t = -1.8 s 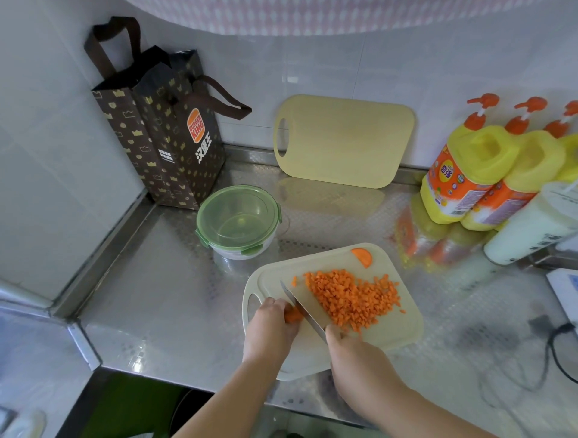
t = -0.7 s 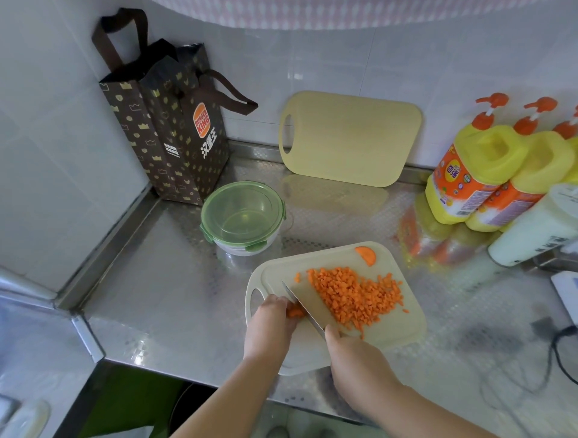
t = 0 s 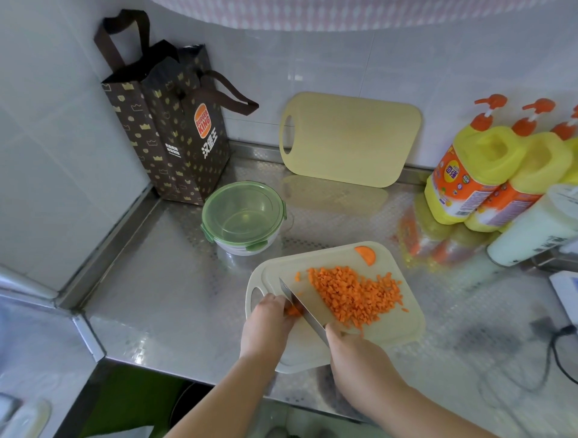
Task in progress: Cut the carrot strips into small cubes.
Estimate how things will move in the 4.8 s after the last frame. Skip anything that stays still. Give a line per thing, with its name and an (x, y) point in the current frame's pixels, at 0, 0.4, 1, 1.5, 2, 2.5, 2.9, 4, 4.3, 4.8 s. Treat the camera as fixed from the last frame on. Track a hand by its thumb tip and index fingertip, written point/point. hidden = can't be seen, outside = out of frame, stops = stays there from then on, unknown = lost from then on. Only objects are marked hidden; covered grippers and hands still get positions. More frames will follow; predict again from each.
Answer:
kitchen knife with black handle: (309, 316) (314, 312) (305, 317) (330, 303) (333, 314) (376, 304) (385, 311) (424, 244) (423, 244) (353, 275)
bunch of carrot strips: (292, 310) (291, 310) (290, 308) (308, 306) hidden hidden hidden hidden hidden hidden
half-round carrot slice: (366, 255) (366, 255) (366, 255) (366, 255) (366, 255) (366, 255) (366, 255) (372, 259) (374, 258) (286, 282)
pile of diced carrot: (355, 294) (355, 294) (355, 294) (355, 294) (357, 291) (368, 283) (367, 277) (354, 291) stops
left hand: (296, 302)/(290, 304) (295, 305)/(292, 306) (291, 303)/(286, 306) (312, 305)/(309, 302) (275, 304)/(281, 294) (317, 290)/(341, 289) (339, 292)/(366, 289) (364, 246)/(368, 250) (381, 240)/(371, 253) (299, 288)/(291, 282)
right hand: (341, 341)/(323, 306) (335, 335)/(329, 323) (334, 345)/(320, 309) (346, 327)/(344, 315) (361, 336)/(352, 334) (446, 356)/(404, 318) (446, 357)/(410, 319) (445, 261)/(438, 261) (443, 263)/(438, 265) (371, 295)/(387, 300)

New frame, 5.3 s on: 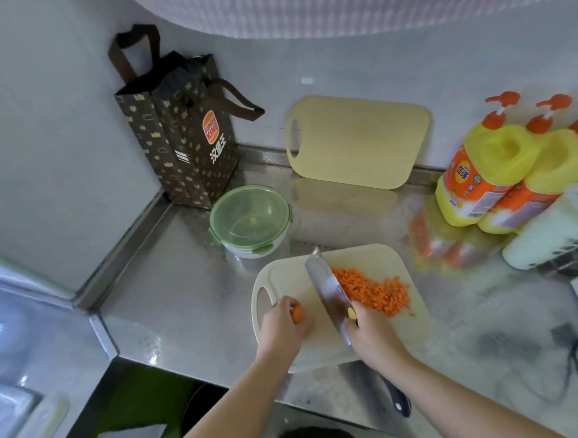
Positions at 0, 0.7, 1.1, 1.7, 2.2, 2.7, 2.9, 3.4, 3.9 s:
kitchen knife with black handle: (332, 300) (315, 307) (315, 307) (322, 306) (314, 313) (311, 309) (312, 303) (307, 310) (307, 311)
left hand: (307, 315)/(298, 303) (312, 321)/(312, 318) (301, 310)/(305, 306) (303, 311)/(305, 310) (301, 312)/(302, 310) stops
right hand: (347, 318)/(345, 319) (331, 332)/(323, 321) (329, 334)/(319, 321) (336, 327)/(328, 304) (336, 343)/(323, 315) (331, 346)/(323, 333) (332, 330)/(322, 316) (331, 342)/(320, 320) (330, 344)/(320, 316)

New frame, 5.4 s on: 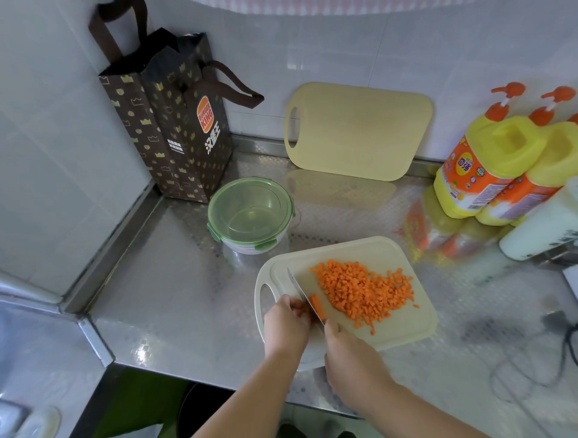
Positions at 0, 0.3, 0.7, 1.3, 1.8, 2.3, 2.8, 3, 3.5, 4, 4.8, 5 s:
kitchen knife with black handle: (311, 307) (318, 301) (342, 294) (340, 297) (323, 323) (336, 320) (341, 301) (341, 301) (329, 305) (330, 303) (333, 298) (331, 304)
half-round carrot slice: (312, 308) (310, 311) (318, 308) (309, 324) (309, 318) (309, 318) (315, 318) (315, 315) stops
left hand: (303, 307)/(304, 306) (301, 310)/(305, 305) (297, 298)/(310, 280) (310, 327)/(310, 308) (285, 291)/(304, 304) (281, 270)/(302, 272) (316, 321)/(310, 297) (316, 312)/(306, 297) (312, 317)/(301, 303) (315, 314)/(301, 297) (314, 314)/(305, 301) (316, 313)/(306, 302)
right hand: (336, 341)/(326, 315) (338, 330)/(332, 322) (360, 314)/(371, 325) (360, 314)/(370, 325) (360, 320)/(322, 304) (375, 325)/(343, 308) (364, 319)/(370, 329) (361, 320)/(368, 331) (347, 333)/(341, 336) (345, 331)/(342, 333) (354, 321)/(346, 317) (352, 325)/(342, 318)

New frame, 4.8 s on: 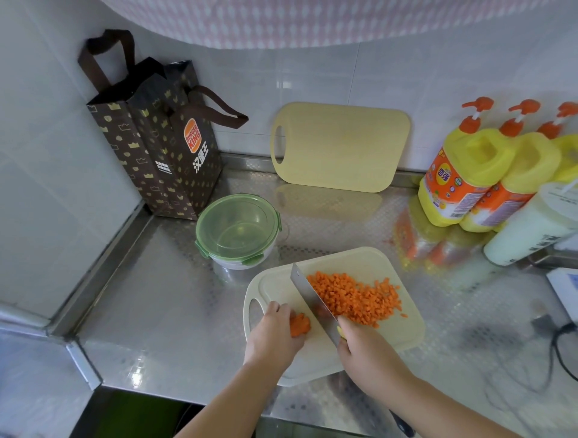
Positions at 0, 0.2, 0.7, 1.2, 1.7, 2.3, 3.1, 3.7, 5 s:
kitchen knife with black handle: (319, 310) (317, 316) (308, 322) (315, 319) (304, 319) (309, 325) (309, 323) (302, 325) (307, 316)
left hand: (302, 326)/(293, 314) (304, 325)/(294, 315) (305, 321)/(294, 315) (304, 322)/(294, 312) (304, 322)/(296, 319) (297, 322)/(290, 316) (298, 325)/(291, 321) (296, 322)/(290, 324) (286, 325)/(289, 323)
right hand: (340, 332)/(332, 329) (337, 336)/(328, 330) (337, 357)/(323, 328) (340, 341)/(330, 321) (335, 355)/(320, 323) (336, 350)/(322, 318) (335, 344)/(325, 323) (328, 354)/(316, 331) (325, 338)/(319, 324)

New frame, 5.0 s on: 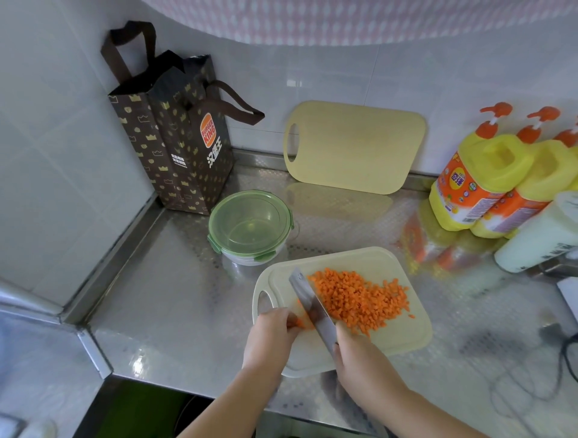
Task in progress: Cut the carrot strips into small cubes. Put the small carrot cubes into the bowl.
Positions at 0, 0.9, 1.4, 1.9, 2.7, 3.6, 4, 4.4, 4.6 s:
kitchen knife with black handle: (318, 314) (303, 321) (321, 317) (333, 310) (371, 315) (382, 319) (379, 317) (409, 303) (406, 267)
left hand: (296, 322)/(299, 320) (292, 321)/(296, 320) (278, 304)/(283, 301) (276, 312)/(275, 302) (300, 292)/(325, 287) (339, 304)/(370, 298) (346, 295)/(354, 289) (315, 267)/(330, 263) (319, 297)/(315, 272)
right hand: (336, 337)/(330, 322) (335, 355)/(320, 323) (341, 338)/(338, 331) (349, 327)/(345, 326) (448, 360)/(408, 322) (444, 347)/(410, 325) (453, 350)/(416, 325) (430, 311)/(414, 309) (431, 288)/(445, 293)

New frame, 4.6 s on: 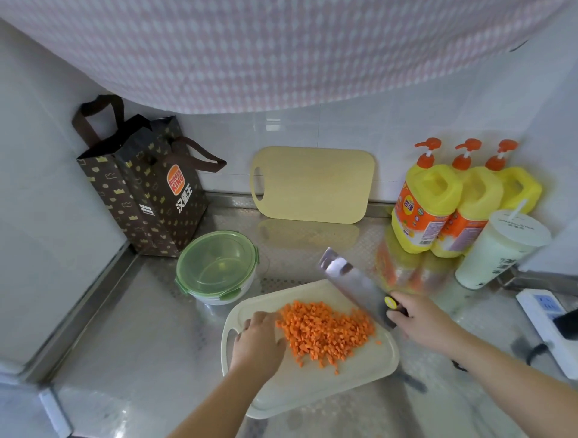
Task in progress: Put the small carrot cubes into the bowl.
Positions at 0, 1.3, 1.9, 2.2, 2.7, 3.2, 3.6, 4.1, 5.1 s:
kitchen knife with black handle: (366, 294) (351, 267) stops
round bowl with green lid: (217, 266) (217, 266) (185, 296) (174, 337) (175, 344) (172, 344) (167, 343) (171, 349) (178, 350)
left hand: (284, 331)/(281, 305) (207, 309)/(213, 319) (132, 295)/(144, 309) (114, 330)/(125, 347) (128, 318)/(127, 336) (103, 329)/(120, 349) (115, 338)/(120, 359) (136, 321)/(128, 335) (142, 314)/(133, 329)
right hand: (390, 312)/(401, 316) (269, 274)/(270, 266) (221, 286)/(222, 288) (209, 327)/(218, 326) (205, 350)/(219, 350) (200, 324)/(215, 352) (196, 306)/(211, 316) (201, 335)/(213, 325) (194, 297)/(217, 300)

